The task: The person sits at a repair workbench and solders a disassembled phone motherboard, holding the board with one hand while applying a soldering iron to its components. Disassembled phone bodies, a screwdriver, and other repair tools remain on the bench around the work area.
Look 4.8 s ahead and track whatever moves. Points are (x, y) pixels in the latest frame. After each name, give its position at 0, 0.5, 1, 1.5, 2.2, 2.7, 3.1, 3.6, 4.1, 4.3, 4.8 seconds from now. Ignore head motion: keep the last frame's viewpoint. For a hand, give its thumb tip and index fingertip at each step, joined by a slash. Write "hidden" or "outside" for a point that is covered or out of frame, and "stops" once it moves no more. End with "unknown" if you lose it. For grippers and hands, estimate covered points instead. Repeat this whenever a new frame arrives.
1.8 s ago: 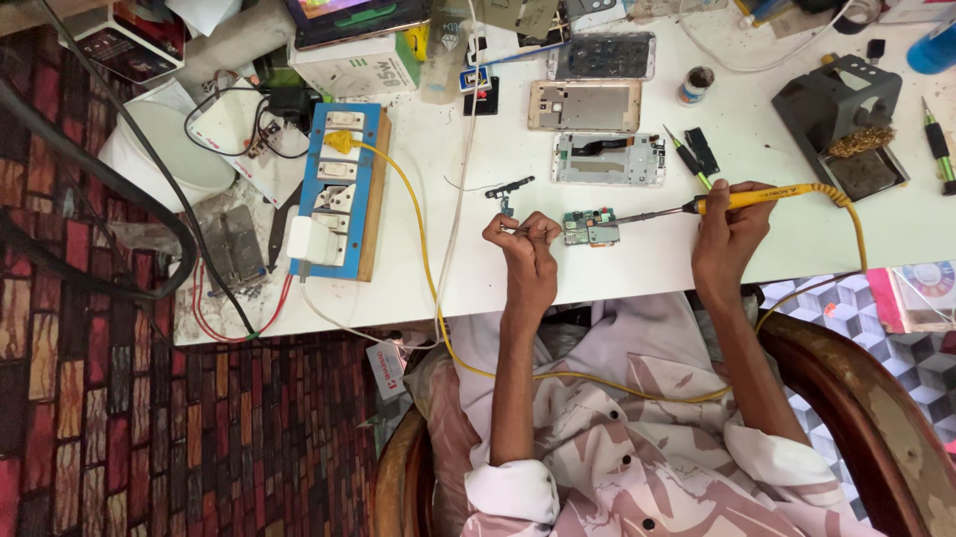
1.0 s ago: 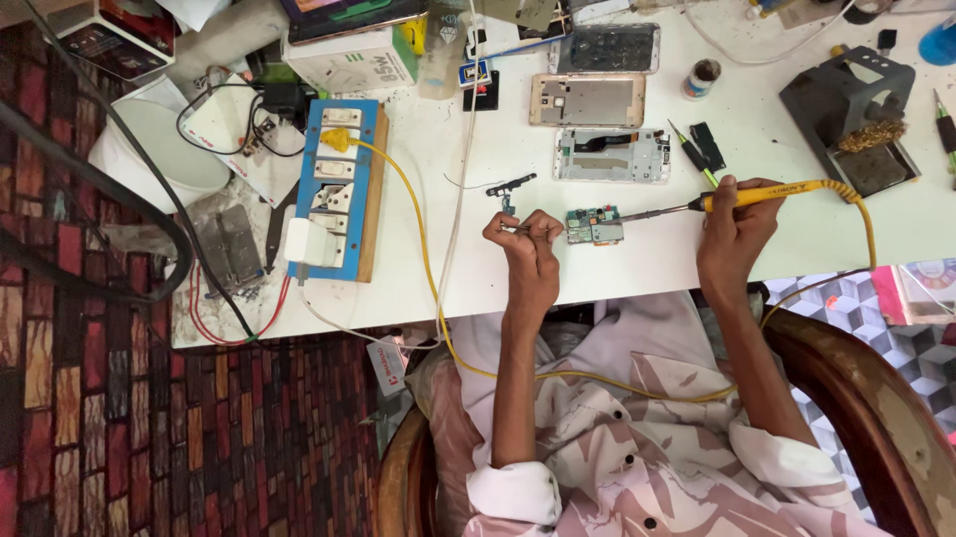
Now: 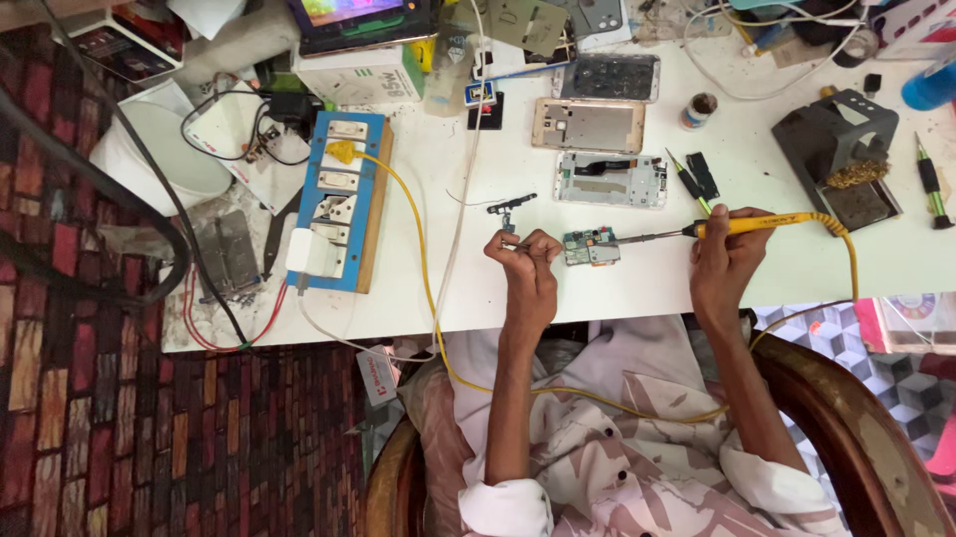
yellow soldering iron: (717, 228) (743, 233) (734, 232) (734, 230) (733, 231) (730, 235) (730, 230) stops
left hand: (539, 239)/(525, 242) (536, 238)/(524, 239) (538, 237)/(525, 238) (538, 237)/(526, 240) (536, 235)/(525, 233) (528, 230)/(518, 224) (533, 234)/(522, 231) (537, 238)/(525, 238) (532, 239)/(520, 232) stops
right hand: (720, 207)/(729, 216) (756, 215)/(759, 220) (743, 212)/(748, 221) (743, 210)/(750, 219) (742, 212)/(750, 219) (739, 217)/(748, 222) (738, 210)/(741, 218) stops

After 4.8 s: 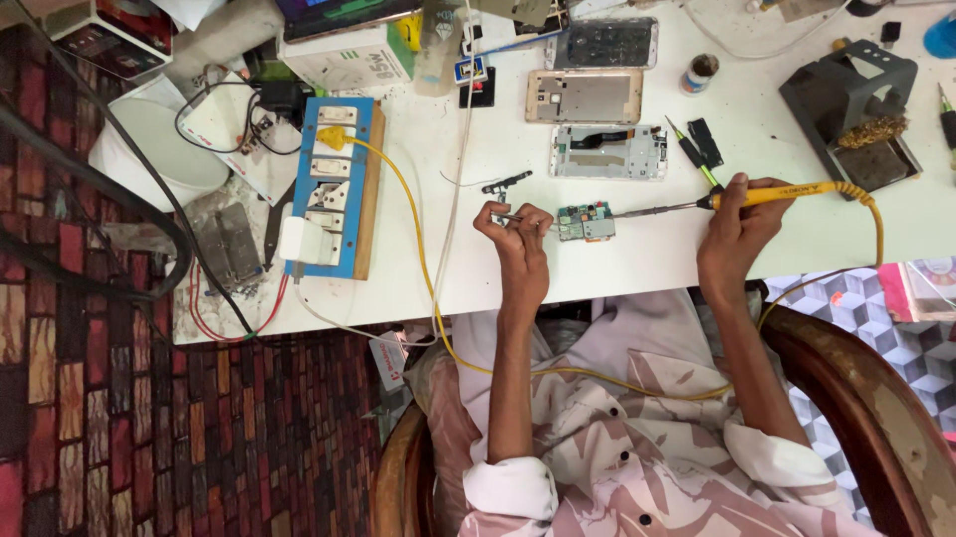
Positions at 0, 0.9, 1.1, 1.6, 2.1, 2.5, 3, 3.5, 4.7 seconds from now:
left hand: (530, 212)/(514, 209) (540, 216)/(523, 211) (545, 224)/(530, 220) (555, 214)/(541, 209) (545, 224)/(524, 199) (542, 222)/(527, 211) (546, 219)/(538, 202) (546, 215)/(529, 200) (546, 220)/(522, 207)

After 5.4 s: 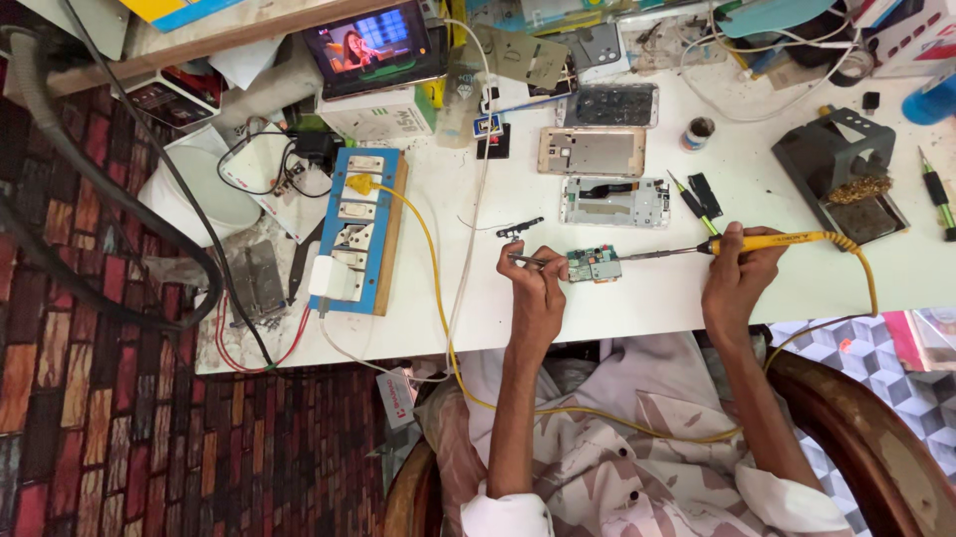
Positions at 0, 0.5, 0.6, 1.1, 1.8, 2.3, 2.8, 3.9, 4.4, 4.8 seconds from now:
left hand: (554, 259)/(532, 247) (553, 261)/(533, 249) (554, 262)/(533, 248) (556, 265)/(535, 252) (554, 262)/(534, 250) (549, 267)/(528, 254) (549, 271)/(527, 257) (553, 279)/(533, 267) (551, 273)/(532, 263) (546, 271)/(529, 257)

